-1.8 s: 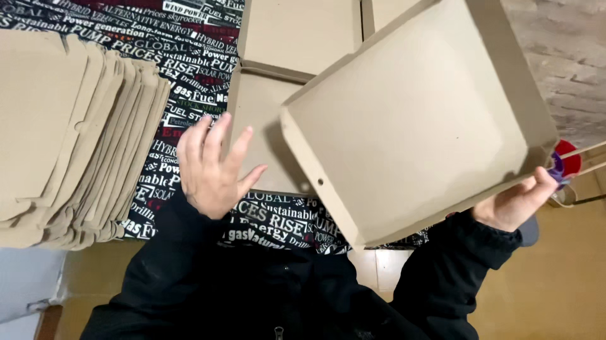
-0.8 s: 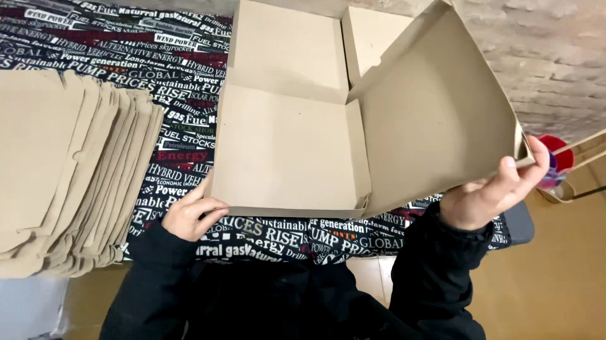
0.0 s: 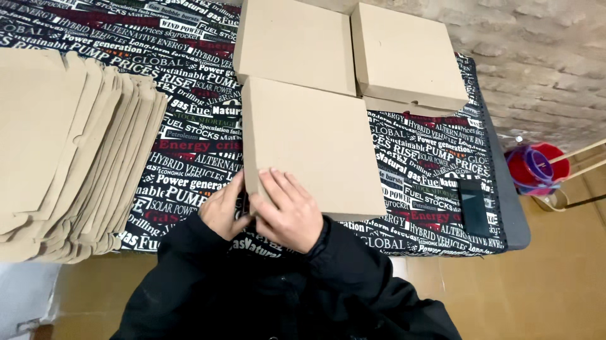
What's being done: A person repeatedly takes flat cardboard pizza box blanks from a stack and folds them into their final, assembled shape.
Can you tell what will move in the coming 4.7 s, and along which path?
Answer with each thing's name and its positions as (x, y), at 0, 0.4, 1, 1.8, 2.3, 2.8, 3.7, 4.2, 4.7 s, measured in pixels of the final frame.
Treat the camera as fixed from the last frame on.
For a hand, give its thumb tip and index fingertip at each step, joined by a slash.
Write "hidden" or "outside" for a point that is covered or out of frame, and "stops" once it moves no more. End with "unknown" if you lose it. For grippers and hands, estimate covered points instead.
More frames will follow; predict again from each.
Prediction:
cardboard pizza box lid: (312, 146) (313, 148) (310, 149) (298, 166) (292, 170) (289, 171) (293, 77) (272, 52) (287, 42)
left hand: (252, 214)/(243, 173) (255, 222)/(236, 165) (251, 90)/(240, 84) (245, 90)/(231, 99) (236, 97)/(226, 105) (217, 77)/(232, 97) (205, 152)/(204, 137) (28, 211)/outside (25, 226)/(14, 220)
right hand: (254, 212)/(247, 194) (251, 216)/(241, 203) (375, 198)/(397, 183) (360, 209)/(368, 193) (356, 209)/(368, 186) (330, 232)/(348, 194) (360, 129)/(354, 111) (302, 101)/(322, 75) (303, 82)/(306, 65)

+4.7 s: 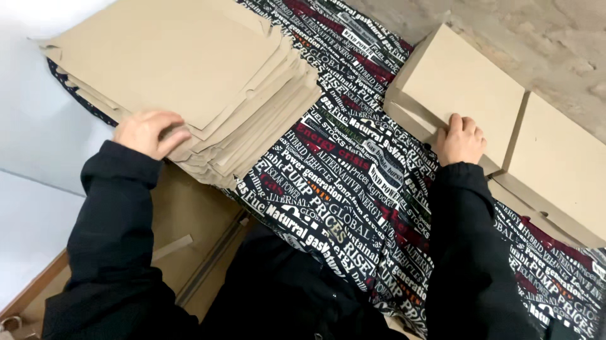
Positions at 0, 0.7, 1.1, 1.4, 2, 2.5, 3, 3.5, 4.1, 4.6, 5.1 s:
cardboard pizza box lid: (459, 94) (471, 106) stops
cardboard pizza box base: (156, 61) (187, 59) (344, 176) (360, 181) (364, 182) (355, 178) (352, 176) (348, 175) (365, 218) (370, 220) (375, 221)
left hand: (186, 132)/(180, 123) (172, 130)/(180, 141) (273, 245)/(276, 244) (296, 244)/(285, 238) (298, 245)/(285, 239) (293, 242)/(280, 237) (293, 245)/(282, 237) (291, 241)/(285, 220) (269, 267)/(262, 252) (316, 105)/(316, 108) (327, 135)/(327, 133)
right hand: (441, 132)/(454, 119) (373, 188)/(384, 168) (366, 240)/(378, 221) (371, 239)/(372, 238) (360, 241)/(362, 238) (426, 238)/(427, 233) (417, 248)/(424, 227) (416, 230)/(414, 216) (438, 256)/(432, 239) (433, 247)/(437, 228) (436, 246)/(438, 228)

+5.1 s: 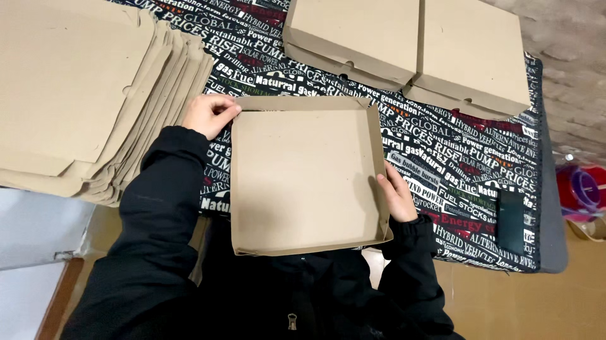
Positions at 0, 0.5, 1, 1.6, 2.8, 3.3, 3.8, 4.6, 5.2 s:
cardboard pizza box base: (308, 176) (350, 160) (379, 160) stops
cardboard pizza box lid: hidden hidden (12, 89) (108, 125) (197, 157) (192, 160) (192, 150) (201, 172) (233, 153)
left hand: (237, 108)/(237, 107) (214, 123)/(209, 111) (90, 145)/(87, 160) (188, 214)/(190, 209) (230, 271)/(214, 274) (232, 271)/(213, 278) (206, 254)/(205, 258) (142, 218)/(148, 200) (188, 211)/(190, 207)
right hand: (380, 174)/(377, 157) (417, 175)/(424, 165) (502, 197)/(511, 179) (245, 205)/(239, 167) (308, 127)/(319, 110) (326, 120)/(313, 105) (329, 124)/(321, 114) (333, 118)/(321, 111) (304, 174)/(319, 146)

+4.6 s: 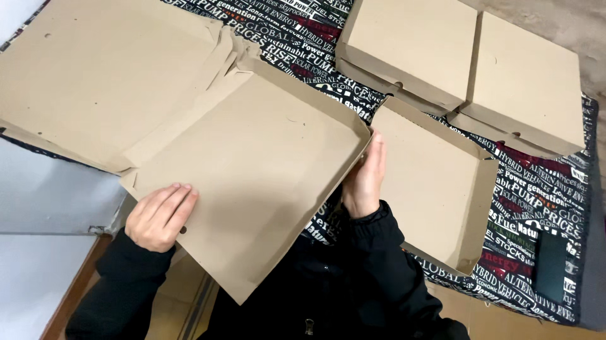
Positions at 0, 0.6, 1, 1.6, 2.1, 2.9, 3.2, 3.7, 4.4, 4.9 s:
cardboard pizza box lid: (248, 175) (278, 161) (297, 175) (269, 192) (268, 200) (271, 189) (274, 188) (273, 190) (302, 166) (358, 151)
left hand: (190, 210)/(196, 194) (233, 210)/(234, 206) (151, 156)/(149, 138) (171, 91)/(174, 88) (179, 116)/(178, 103) (163, 90)/(153, 98) (174, 99)/(176, 100) (171, 94)/(176, 88) (174, 127)/(185, 101) (242, 187)/(243, 144)
right hand: (379, 139)/(367, 130) (341, 189)/(358, 164) (383, 194)/(392, 158) (365, 205)/(368, 161) (367, 204)/(366, 162) (369, 203)/(370, 161) (376, 201)/(372, 161) (369, 201)/(363, 157) (387, 194)/(387, 154) (432, 201)/(444, 163)

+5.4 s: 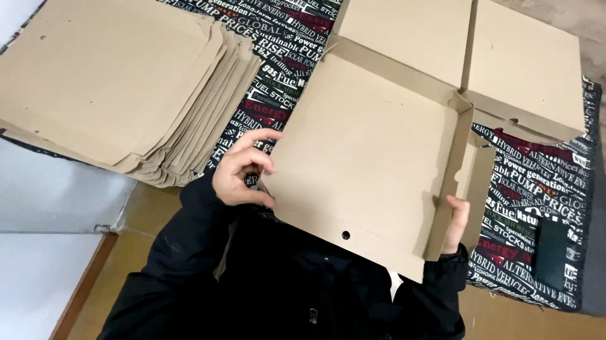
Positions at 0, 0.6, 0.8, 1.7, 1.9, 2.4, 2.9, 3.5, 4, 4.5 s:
cardboard pizza box base: (480, 184) (480, 184) (480, 184) (423, 169) (422, 164) (361, 203) (475, 161) hidden hidden hidden
cardboard pizza box lid: (369, 156) (382, 165) (397, 162) outside outside (431, 136) (393, 159) (391, 168) (401, 153) (400, 147)
left hand: (274, 208)/(274, 170) (295, 204)/(291, 195) (302, 212)/(312, 177) (344, 207)/(340, 199) (330, 195)/(321, 194) (319, 191)/(312, 189) (298, 204)/(298, 168) (348, 86)/(333, 84) (357, 77)/(346, 74) (348, 67)/(345, 67)
right hand: (451, 200)/(443, 186) (469, 188)/(448, 182) (479, 186)/(455, 178) outside (595, 284)/outside (402, 221)/(412, 197) (371, 226)/(359, 209) (450, 228)/(471, 219) (448, 207)/(447, 201) (456, 206)/(459, 193)

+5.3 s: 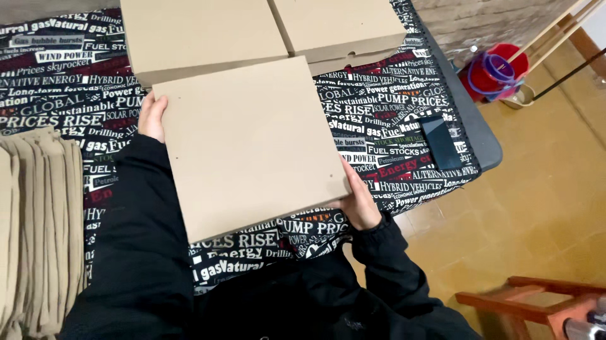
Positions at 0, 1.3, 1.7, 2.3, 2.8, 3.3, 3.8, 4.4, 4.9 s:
cardboard pizza box lid: (248, 146) (309, 6) (293, 3) (184, 78) stops
flat cardboard box blank: hidden outside outside outside outside (160, 238) (151, 239) (164, 234) (160, 236)
left hand: (167, 93)/(161, 84) (178, 248)/(170, 224) outside outside (113, 329)/(108, 328) outside/(201, 328) (171, 316)/(150, 305) (194, 317)/(168, 305) (194, 320)/(168, 305)
right hand: (350, 170)/(335, 152) (327, 71)/(347, 36) (298, 52)/(306, 29) (285, 198)/(276, 172) (281, 213)/(283, 174) (293, 180)/(312, 161) (289, 180)/(278, 167) (302, 166)/(288, 165) (307, 170)/(292, 167)

